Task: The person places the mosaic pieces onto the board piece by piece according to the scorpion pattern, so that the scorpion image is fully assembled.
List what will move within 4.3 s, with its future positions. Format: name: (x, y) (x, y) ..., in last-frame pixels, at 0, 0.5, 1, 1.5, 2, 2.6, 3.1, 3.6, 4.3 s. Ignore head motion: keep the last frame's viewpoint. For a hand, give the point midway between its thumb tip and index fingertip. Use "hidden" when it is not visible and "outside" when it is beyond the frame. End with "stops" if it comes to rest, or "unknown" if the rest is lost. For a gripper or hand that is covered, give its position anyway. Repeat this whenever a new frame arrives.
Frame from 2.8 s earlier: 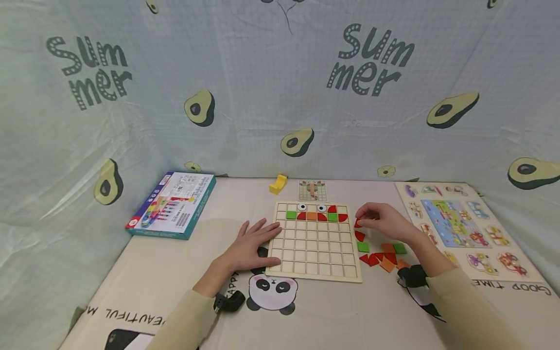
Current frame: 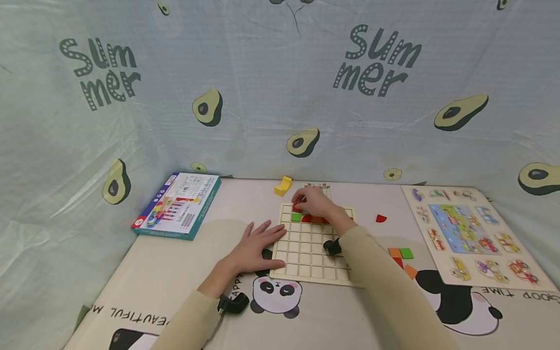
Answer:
right hand: (291, 205) (292, 204) (307, 202) (337, 210) (357, 225) (363, 244) (362, 242) (360, 242) (359, 235)

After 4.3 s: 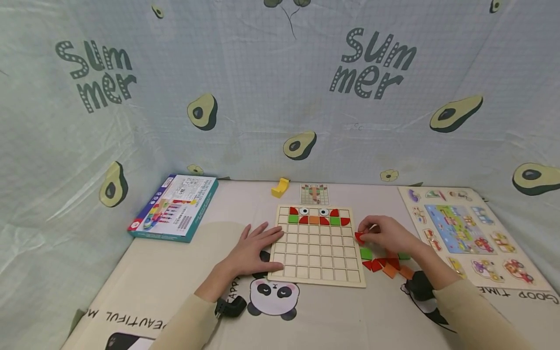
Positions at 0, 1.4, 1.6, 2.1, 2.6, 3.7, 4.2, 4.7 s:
red quarter-circle mosaic piece: (360, 236) (289, 216) (286, 216) stops
right hand: (356, 236) (285, 214) (283, 214) (278, 215) (278, 215) (308, 202) (340, 202) (363, 207)

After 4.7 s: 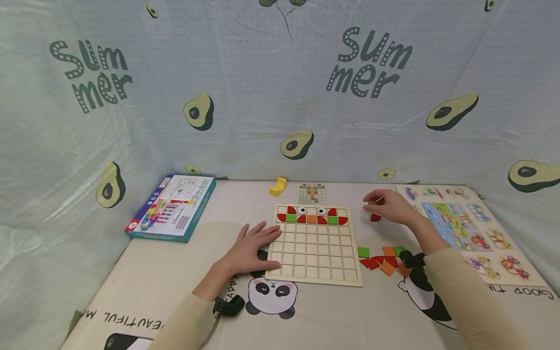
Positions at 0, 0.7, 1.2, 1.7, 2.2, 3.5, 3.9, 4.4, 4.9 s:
green square mosaic piece: (364, 252) (364, 252) (364, 252) (364, 252) (363, 251) (319, 228) (304, 226) stops
right hand: (360, 206) (365, 223) (358, 243) (357, 251) (358, 251) (314, 224) (298, 223) (297, 225) (300, 222)

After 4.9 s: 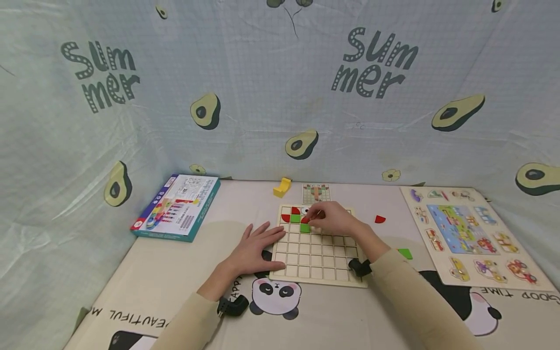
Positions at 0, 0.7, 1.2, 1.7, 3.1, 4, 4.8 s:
orange square mosaic piece: hidden hidden (393, 252) hidden (394, 255) (388, 246) (339, 227)
right hand: (304, 222) (343, 225) (370, 238) (383, 248) (387, 256) (380, 244) (333, 224)

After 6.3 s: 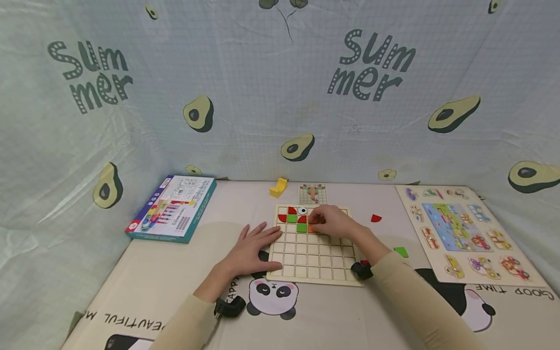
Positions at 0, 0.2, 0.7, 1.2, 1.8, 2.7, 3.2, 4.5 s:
green square mosaic piece: (401, 252) (401, 252) (401, 252) (401, 252) (401, 252) (401, 252) (395, 246) (332, 228)
right hand: (305, 226) (306, 226) (324, 228) (354, 235) (384, 245) (394, 253) (390, 244) (326, 224)

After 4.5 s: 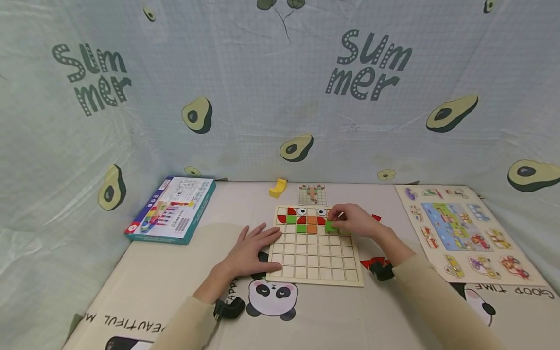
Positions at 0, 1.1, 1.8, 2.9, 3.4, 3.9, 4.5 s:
orange square mosaic piece: (406, 270) (406, 270) (406, 270) (406, 270) (404, 270) (404, 268) (397, 257)
right hand: (325, 223) (319, 226) (351, 229) (392, 265) (393, 270) (393, 268) (387, 255)

